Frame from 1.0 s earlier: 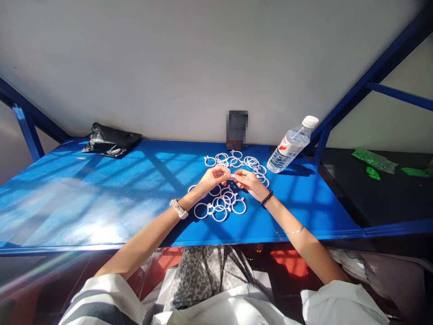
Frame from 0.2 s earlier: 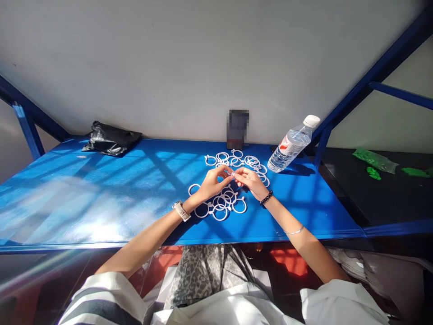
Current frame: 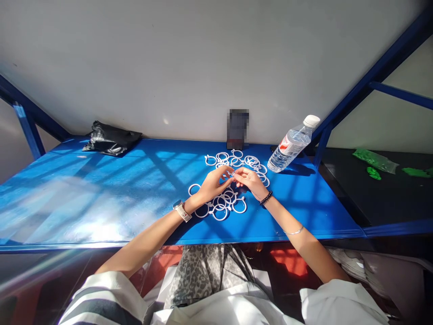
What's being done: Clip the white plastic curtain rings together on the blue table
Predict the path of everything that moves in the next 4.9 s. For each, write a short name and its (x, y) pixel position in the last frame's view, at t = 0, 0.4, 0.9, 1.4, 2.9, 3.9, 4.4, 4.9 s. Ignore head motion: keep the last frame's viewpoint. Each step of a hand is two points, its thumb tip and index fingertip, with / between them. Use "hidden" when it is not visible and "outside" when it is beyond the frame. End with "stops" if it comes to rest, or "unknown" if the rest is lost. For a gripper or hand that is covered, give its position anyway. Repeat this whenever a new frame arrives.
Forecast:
left hand: (235, 178)/(235, 173) (234, 174)/(234, 172) (233, 172)/(233, 173) (235, 175)/(234, 175) (236, 176)/(229, 184) stops

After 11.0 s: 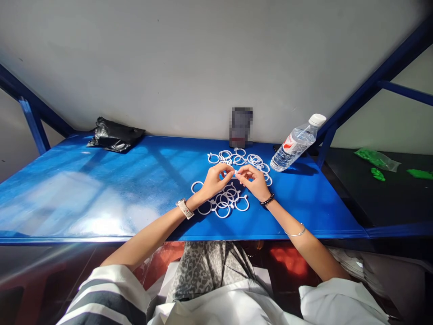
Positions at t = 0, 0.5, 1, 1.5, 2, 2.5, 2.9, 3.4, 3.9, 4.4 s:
left hand: (235, 171)/(235, 175) (236, 171)/(236, 174) (236, 170)/(235, 173) (241, 180)/(239, 172) (239, 177)/(235, 174) (239, 176)/(234, 174) (238, 177)/(236, 166) stops

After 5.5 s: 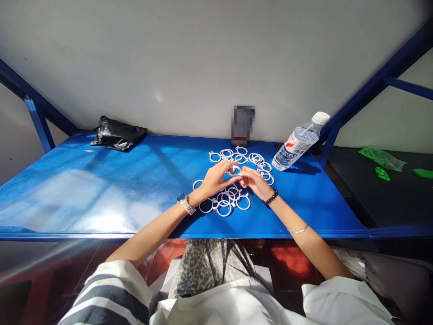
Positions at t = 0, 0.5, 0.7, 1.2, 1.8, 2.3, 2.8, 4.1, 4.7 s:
left hand: (240, 178)/(239, 164) (238, 172)/(235, 166) (238, 172)/(234, 166) (239, 176)/(235, 168) (240, 178)/(235, 171) (240, 179)/(235, 171) (239, 179)/(234, 171) (239, 171)/(229, 179) (239, 169)/(227, 184)
right hand: (241, 171)/(242, 177) (238, 174)/(239, 177) (237, 174)/(239, 175) (235, 176)/(236, 174) (237, 176)/(232, 175) (239, 175)/(234, 179) (239, 176)/(233, 178) (234, 178)/(235, 181) (233, 179)/(237, 184)

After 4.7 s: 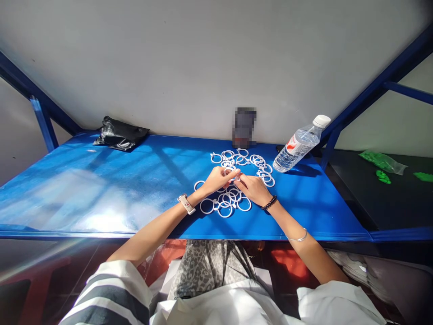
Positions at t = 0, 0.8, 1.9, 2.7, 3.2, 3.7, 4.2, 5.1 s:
left hand: (240, 170)/(228, 185) (239, 167)/(236, 175) (239, 175)/(235, 181) (236, 172)/(232, 184) (235, 170)/(232, 187) (235, 170)/(232, 183) (237, 171)/(235, 179) (240, 177)/(236, 170)

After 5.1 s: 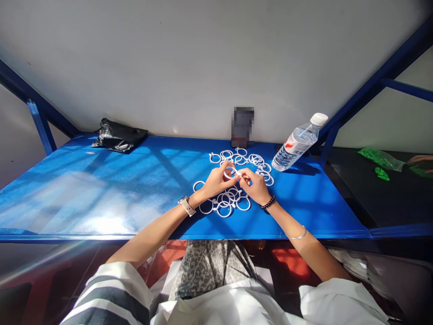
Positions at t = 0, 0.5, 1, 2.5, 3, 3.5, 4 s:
left hand: (239, 177)/(235, 170) (239, 177)/(234, 170) (239, 176)/(235, 166) (233, 166)/(232, 172) (234, 165)/(231, 173) (235, 167)/(236, 161) (236, 169)/(240, 157)

